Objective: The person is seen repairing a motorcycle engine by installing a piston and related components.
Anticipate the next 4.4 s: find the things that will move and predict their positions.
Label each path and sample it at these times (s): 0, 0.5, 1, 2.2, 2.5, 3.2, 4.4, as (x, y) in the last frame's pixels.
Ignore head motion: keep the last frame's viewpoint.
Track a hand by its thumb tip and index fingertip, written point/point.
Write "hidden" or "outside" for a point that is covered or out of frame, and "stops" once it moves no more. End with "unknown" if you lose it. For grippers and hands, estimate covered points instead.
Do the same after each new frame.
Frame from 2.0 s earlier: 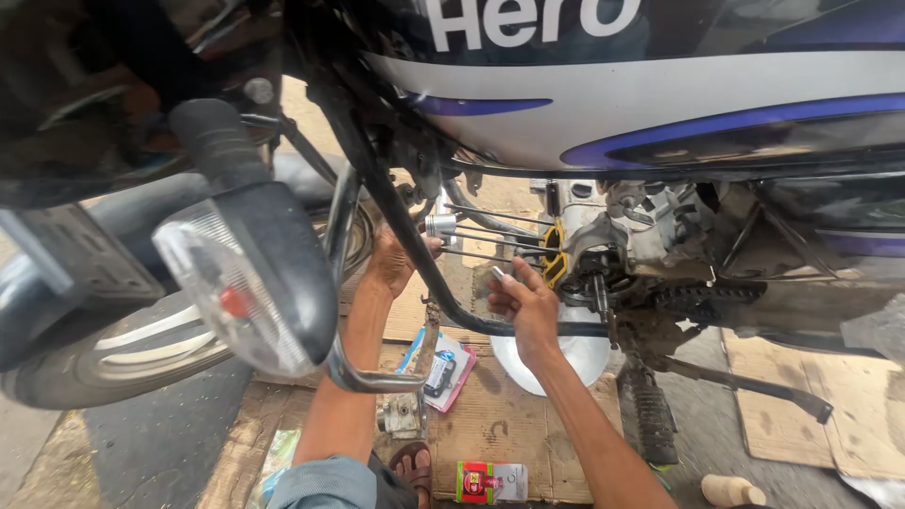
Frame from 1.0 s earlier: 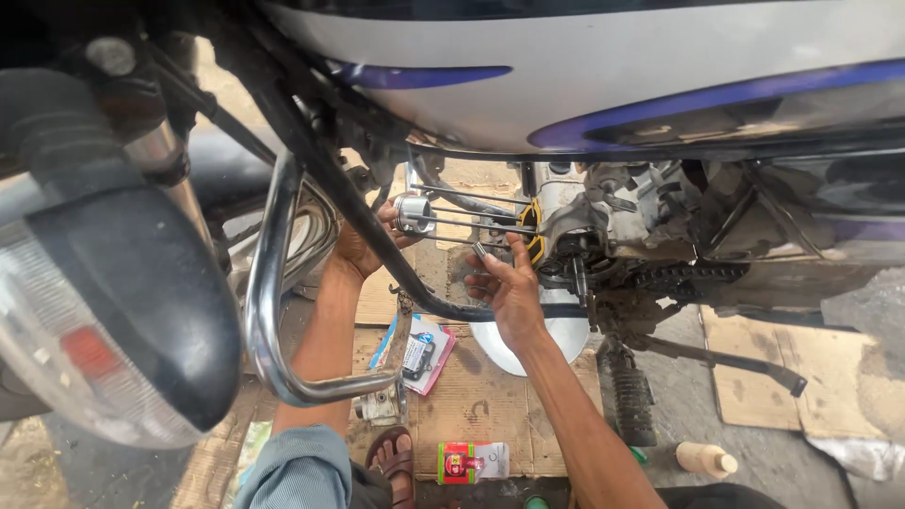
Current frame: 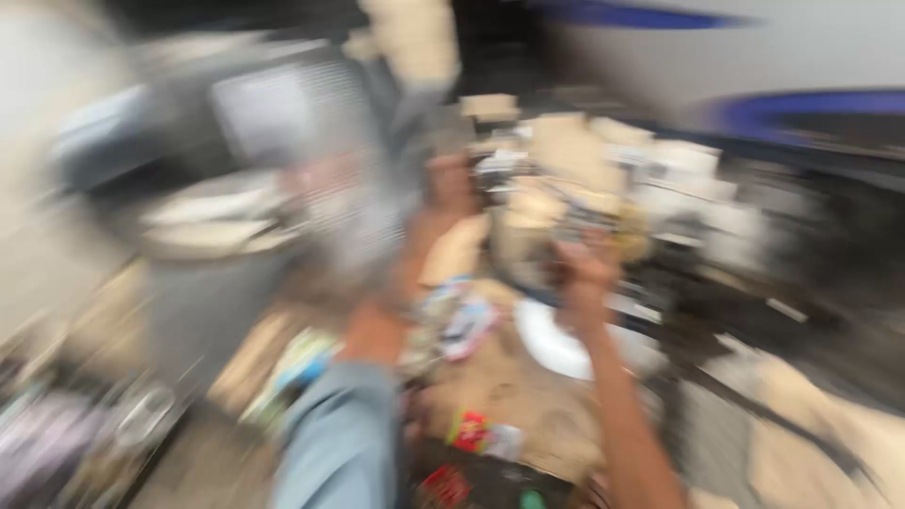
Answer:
silver piston: (495, 170) (436, 199) (376, 229) (381, 252) stops
steel piston pin: hidden hidden hidden hidden (646, 406) (607, 411) hidden
left hand: (463, 174)/(484, 181) (429, 188)/(449, 188) (358, 220)/(373, 221) (354, 245)/(382, 239) stops
right hand: (578, 252)/(581, 242) (546, 322)/(540, 318) (646, 355)/(632, 344) (645, 390)/(632, 382) (628, 396)/(619, 381) (593, 419)/(589, 403) (621, 392)/(601, 409)

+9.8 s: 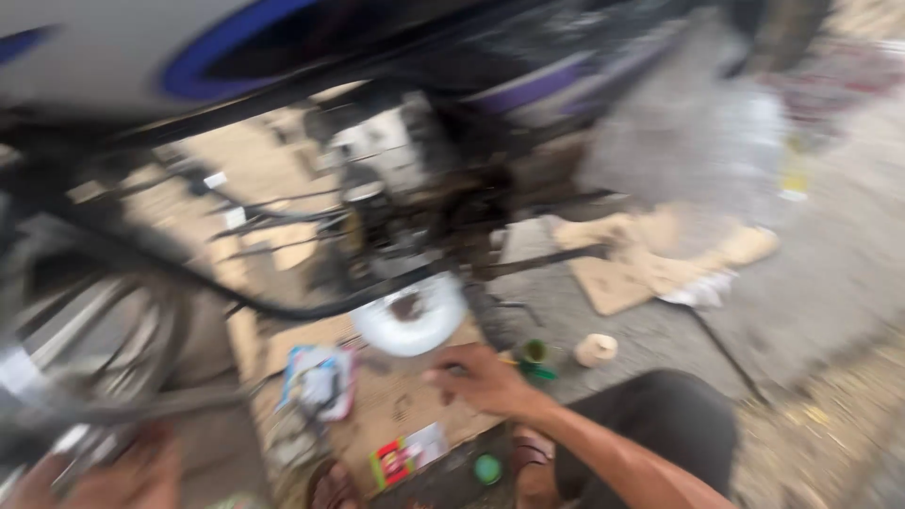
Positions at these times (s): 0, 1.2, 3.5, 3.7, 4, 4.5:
silver piston: hidden (101, 451) (120, 435) (116, 435) (116, 434) (126, 437)

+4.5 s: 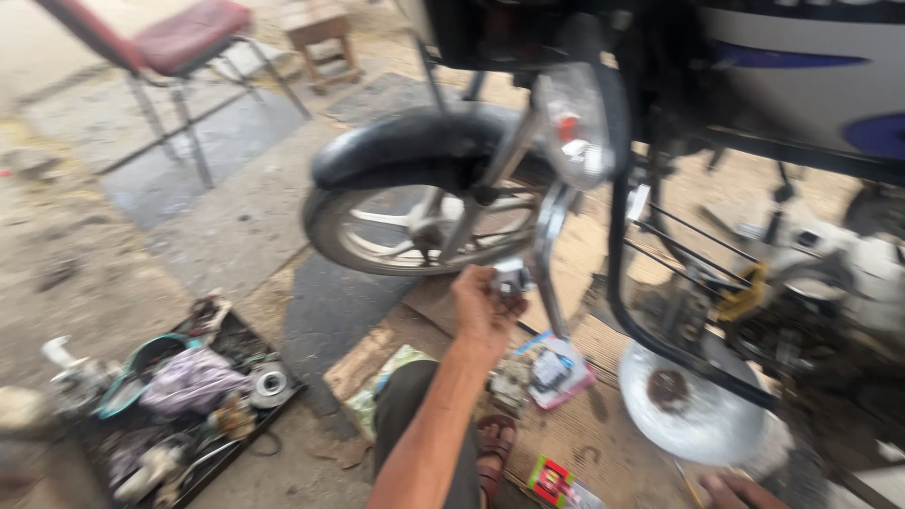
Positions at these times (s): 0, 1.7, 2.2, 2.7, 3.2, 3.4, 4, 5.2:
silver piston: (509, 280) hidden hidden hidden (639, 425) (654, 442) (659, 447) (660, 450)
steel piston pin: hidden (726, 470) (736, 461) (698, 460) (672, 479) (675, 477) stops

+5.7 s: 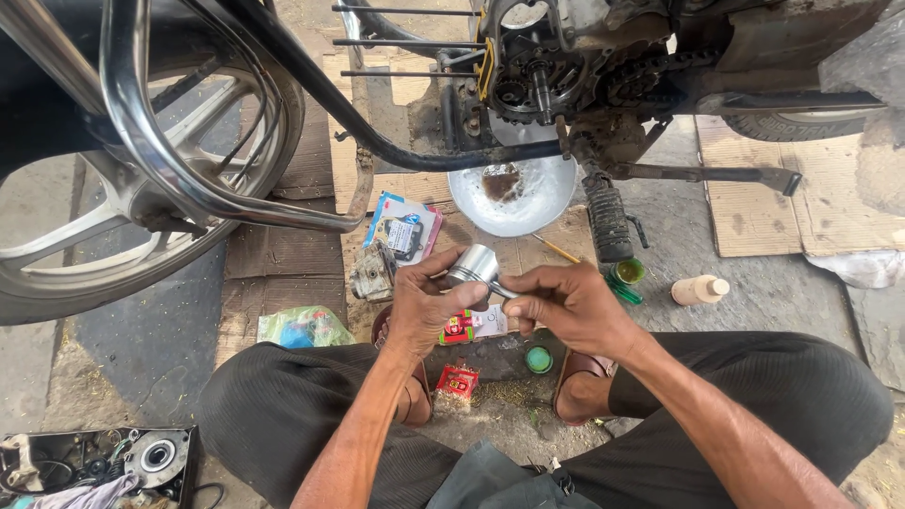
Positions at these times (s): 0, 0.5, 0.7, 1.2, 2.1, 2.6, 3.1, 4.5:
silver piston: (474, 269) (478, 275) (481, 281) (478, 284) (481, 299) (494, 288) (493, 304) (459, 307)
steel piston pin: (502, 290) (507, 286) (505, 288) (515, 291) (543, 277) (541, 272) (539, 267) (494, 291)
left hand: (483, 289)/(474, 249) (487, 294)/(481, 253) (484, 290)/(482, 259) (477, 283)/(490, 266) (475, 300)/(485, 279) (478, 287)/(493, 279) (491, 265)/(501, 291) (466, 276)/(478, 277)
right hand: (512, 299)/(504, 283) (517, 295)/(513, 275) (516, 298)/(512, 281) (526, 294)/(504, 277) (551, 267)/(547, 258) (572, 203)/(569, 197) (546, 259)/(549, 252) (503, 292)/(503, 268)

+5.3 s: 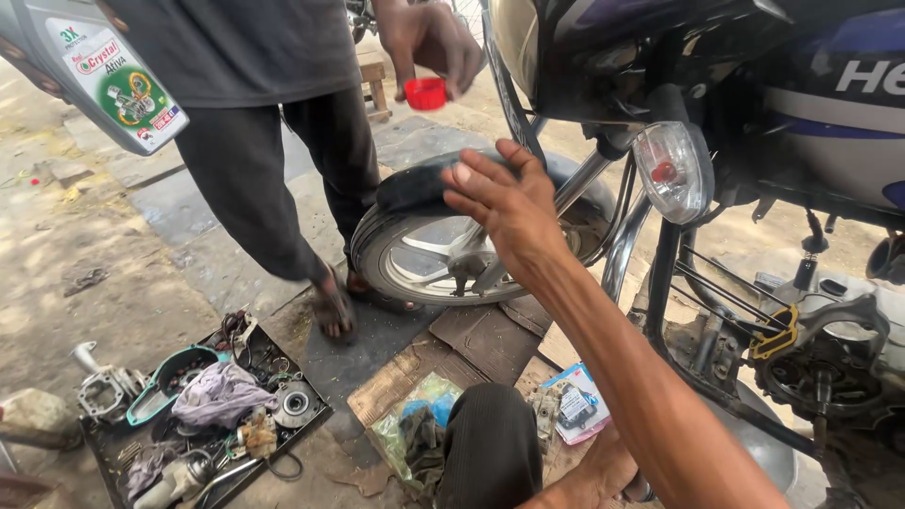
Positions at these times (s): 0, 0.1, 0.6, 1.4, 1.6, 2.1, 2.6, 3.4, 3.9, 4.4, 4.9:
silver piston: hidden hidden hidden (659, 471) (671, 440) (720, 387) (731, 362) (710, 352) (702, 341) stops
steel piston pin: hidden hidden hidden hidden hidden (697, 392) (701, 374) (681, 363) stops
red bottle cap: (426, 93) (426, 93) (474, 132) (806, 450) (814, 466) (824, 418) (693, 439) (649, 488) (640, 476) stops
right hand: (463, 172)/(498, 143) (459, 155)/(510, 123) (472, 148)/(503, 112) (764, 475)/(778, 416) (783, 491)/(794, 440) (792, 439)/(811, 402) (673, 456)/(692, 432) (632, 507)/(644, 493) (684, 402)/(717, 384) (702, 339)/(740, 318) (705, 347)/(737, 325)

